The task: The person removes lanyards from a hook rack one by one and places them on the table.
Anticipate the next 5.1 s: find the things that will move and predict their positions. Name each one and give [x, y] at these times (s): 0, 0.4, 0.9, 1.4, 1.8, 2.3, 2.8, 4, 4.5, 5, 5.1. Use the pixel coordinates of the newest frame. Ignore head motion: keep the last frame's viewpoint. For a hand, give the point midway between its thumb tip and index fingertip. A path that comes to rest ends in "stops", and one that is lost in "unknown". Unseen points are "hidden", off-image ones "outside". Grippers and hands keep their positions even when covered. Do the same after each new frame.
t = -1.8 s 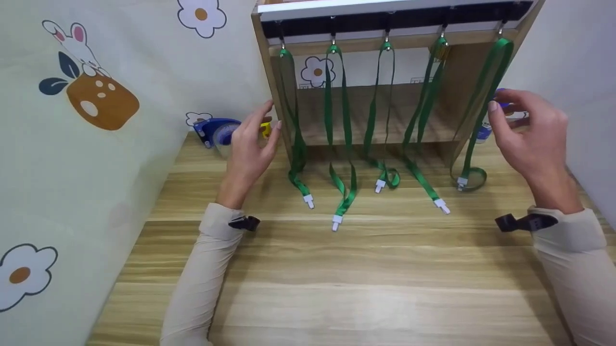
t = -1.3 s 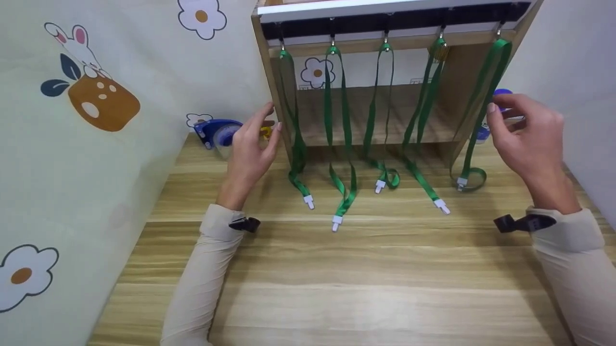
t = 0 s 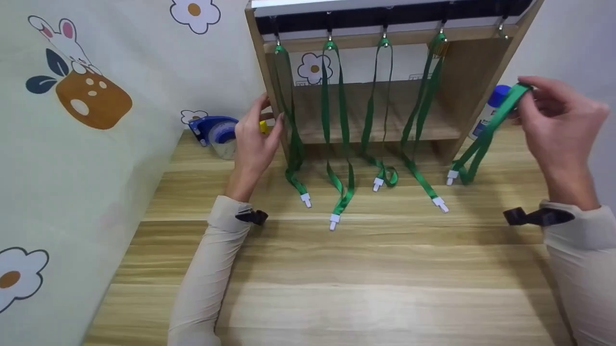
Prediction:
green lanyard with white clip: [489, 133] [509, 141] [502, 134] [493, 146] [494, 151] [482, 164] [487, 163] stops
green lanyard with white clip: [417, 119] [417, 119] [417, 119] [417, 119] [417, 119] [417, 119] [417, 119] [417, 119] [414, 116] [429, 133] [436, 139]
right hand: [520, 85] [551, 85] [532, 93] [502, 123] [499, 133] [485, 157] [501, 157] [434, 121] [410, 112] [442, 93] [450, 95]

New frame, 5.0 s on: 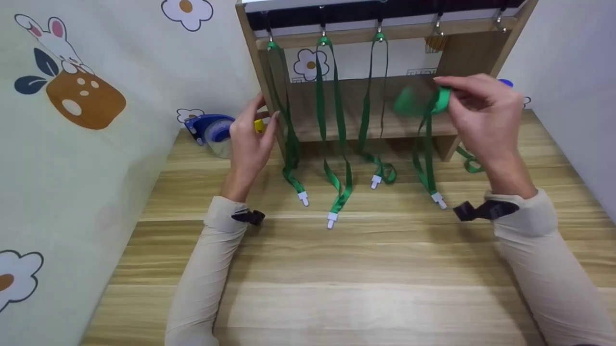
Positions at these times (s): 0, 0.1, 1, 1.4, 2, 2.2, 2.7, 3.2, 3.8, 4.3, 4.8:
green lanyard with white clip: [426, 130] [433, 135] [488, 159] [461, 162] [445, 180] [444, 182] [442, 181] [431, 179] stops
green lanyard with white clip: [373, 115] [373, 115] [373, 115] [373, 115] [373, 115] [373, 115] [373, 115] [373, 115] [373, 115] [369, 110] [379, 146]
right hand: [439, 88] [447, 90] [506, 128] [468, 140] [454, 169] [459, 172] [456, 168] [449, 157] [374, 121] [359, 104] [379, 124]

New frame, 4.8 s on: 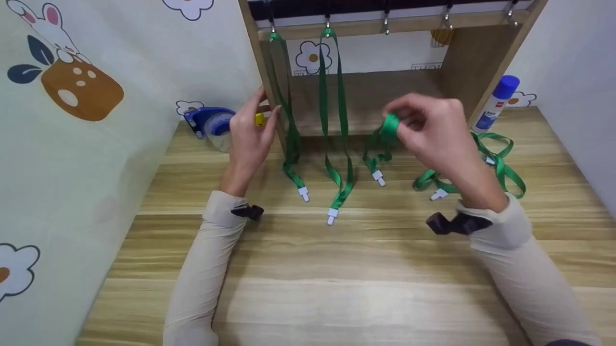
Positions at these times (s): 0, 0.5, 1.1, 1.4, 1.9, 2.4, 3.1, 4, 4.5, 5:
green lanyard with white clip: [382, 142] [383, 171] [376, 168] [384, 171] [380, 169] [379, 175] stops
right hand: [383, 119] [394, 165] [389, 151] [393, 154] [387, 148] [387, 164] [390, 168] [388, 148] [494, 74] [482, 86]

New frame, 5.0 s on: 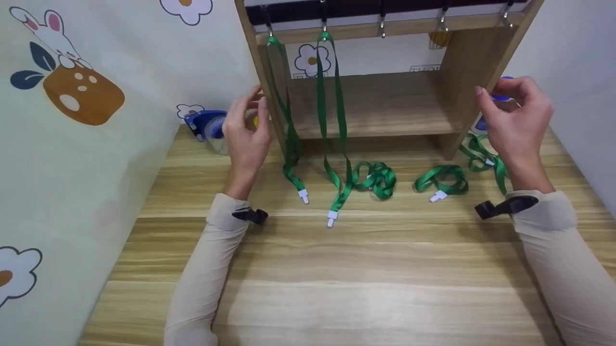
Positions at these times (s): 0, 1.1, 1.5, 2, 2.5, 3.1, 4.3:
green lanyard with white clip: [333, 128] [333, 128] [340, 123] [318, 114] [304, 118] [317, 145] [296, 132]
left hand: [261, 98] [327, 110] [343, 119] [316, 108] [303, 96] [318, 127] [290, 103]

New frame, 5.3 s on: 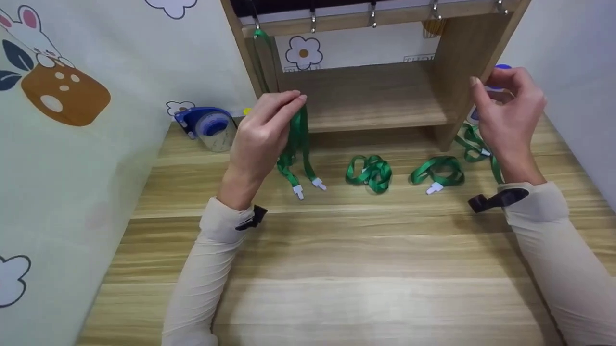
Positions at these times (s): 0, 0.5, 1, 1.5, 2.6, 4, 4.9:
green lanyard with white clip: [301, 135] [304, 157] [320, 174] [317, 172] [313, 175] stops
green lanyard with white clip: [271, 86] [271, 86] [271, 86] [271, 86] [271, 86] [283, 112] [243, 97]
left hand: [298, 105] [308, 137] [323, 162] [306, 163] [311, 178] [285, 117] [236, 91]

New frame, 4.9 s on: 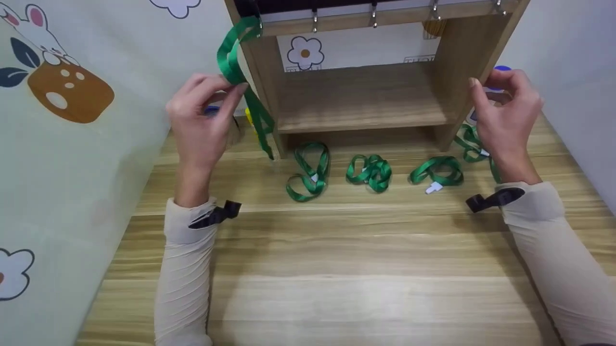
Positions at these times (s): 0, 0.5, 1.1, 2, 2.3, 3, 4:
green lanyard with white clip: [248, 88] [225, 108] [228, 125] [252, 167] [251, 173] [260, 179] [256, 177]
left hand: [239, 89] [191, 80] [214, 101] [250, 144] [252, 153] [260, 163] [249, 156]

